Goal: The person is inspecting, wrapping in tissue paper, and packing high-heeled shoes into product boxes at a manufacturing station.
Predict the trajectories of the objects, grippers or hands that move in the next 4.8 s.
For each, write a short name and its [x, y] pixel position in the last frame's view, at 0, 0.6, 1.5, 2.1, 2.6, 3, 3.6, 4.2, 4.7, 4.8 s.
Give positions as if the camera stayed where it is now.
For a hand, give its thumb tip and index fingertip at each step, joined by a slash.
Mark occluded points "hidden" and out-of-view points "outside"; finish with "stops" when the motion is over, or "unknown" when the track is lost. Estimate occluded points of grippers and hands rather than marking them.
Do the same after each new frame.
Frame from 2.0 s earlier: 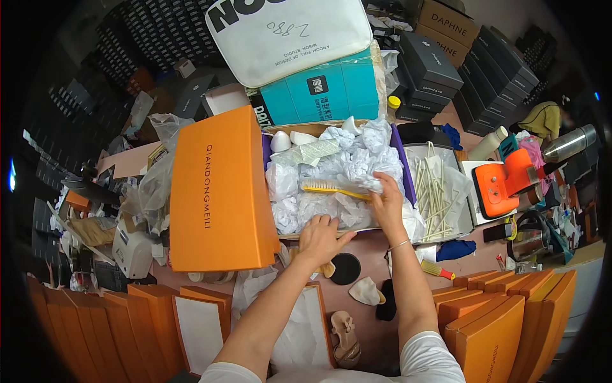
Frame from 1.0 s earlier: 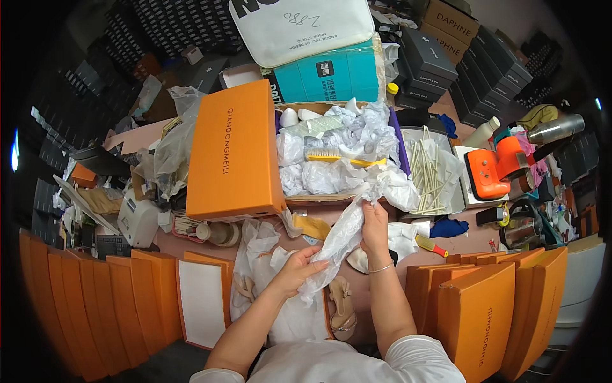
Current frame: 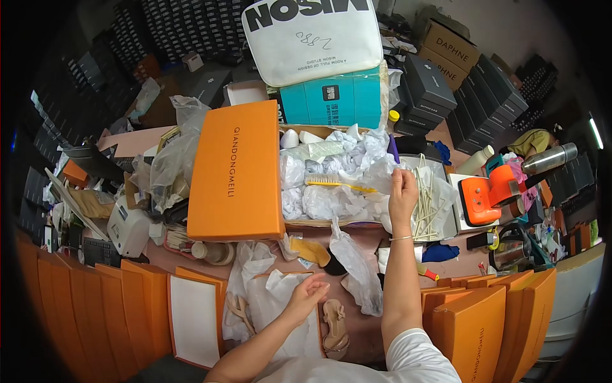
white tissue paper sheet: [357, 268] [357, 268] [357, 268] [327, 342] outside outside [278, 375] [278, 345] hidden hidden
white tissue paper sheet: [382, 175] [295, 309] [270, 326] [265, 312] [264, 345] [277, 367] [280, 324] [297, 286] [269, 371] [273, 376]
left hand: [324, 287]/[322, 273] [263, 295]/[269, 287] [262, 328]/[260, 312] [274, 335]/[277, 317] [264, 362]/[266, 350] [266, 374]/[274, 361] [243, 346]/[242, 327] [259, 366]/[257, 339] [245, 343]/[239, 334] [251, 349]/[245, 341]
right hand: [389, 178]/[396, 171] [322, 313]/[326, 312] [326, 288]/[341, 268] [297, 340]/[281, 327] [280, 365]/[278, 346] [301, 357]/[278, 321] [276, 351]/[275, 318] [294, 312]/[295, 296] [320, 377]/[296, 371] [303, 374]/[281, 351]

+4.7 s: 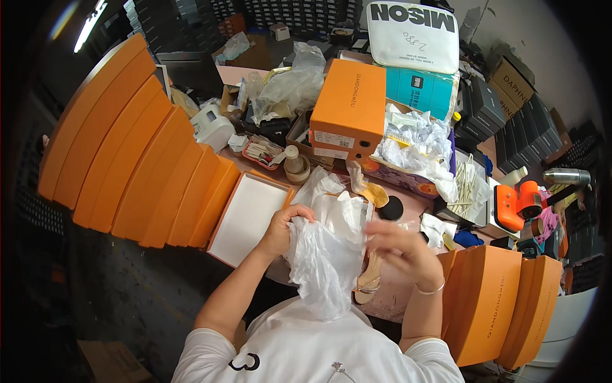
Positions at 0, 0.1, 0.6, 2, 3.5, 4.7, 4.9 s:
white tissue paper sheet: [321, 265] [326, 268] [326, 252] [312, 254] [328, 281] [363, 270] [357, 277]
beige high-heeled sandal: [369, 276] [369, 276] [369, 276] [369, 276] [369, 276] [347, 256] [323, 273]
left hand: [311, 230]/[311, 218] [318, 234]/[318, 222] [320, 249]/[321, 234] [312, 261]/[315, 247] [332, 256]/[337, 250] [340, 250]/[360, 256] [310, 250]/[341, 260]
right hand: [378, 265]/[367, 244] [369, 253]/[367, 213] [341, 243]/[334, 223] [324, 271]/[320, 236] [338, 285]/[331, 261] [364, 272]/[368, 261] [350, 280]/[358, 266]

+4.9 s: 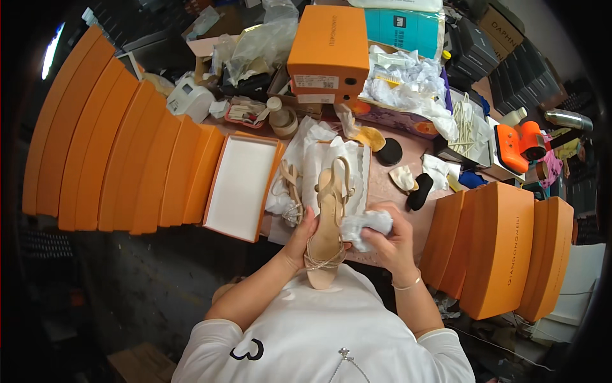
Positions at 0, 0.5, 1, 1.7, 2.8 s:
white tissue paper sheet: [364, 227] [311, 242] [321, 251] [320, 250] [326, 250]
beige high-heeled sandal: [327, 228] [312, 229] [320, 236] stops
left hand: [309, 203]/[344, 210] [305, 221]/[326, 220] [311, 224]/[334, 224] [306, 221]/[330, 220] [318, 231]/[334, 235]
right hand: [357, 231]/[363, 214] [319, 271]/[313, 228] [333, 266]/[325, 246] [329, 267]/[322, 246] [338, 274]/[332, 263]

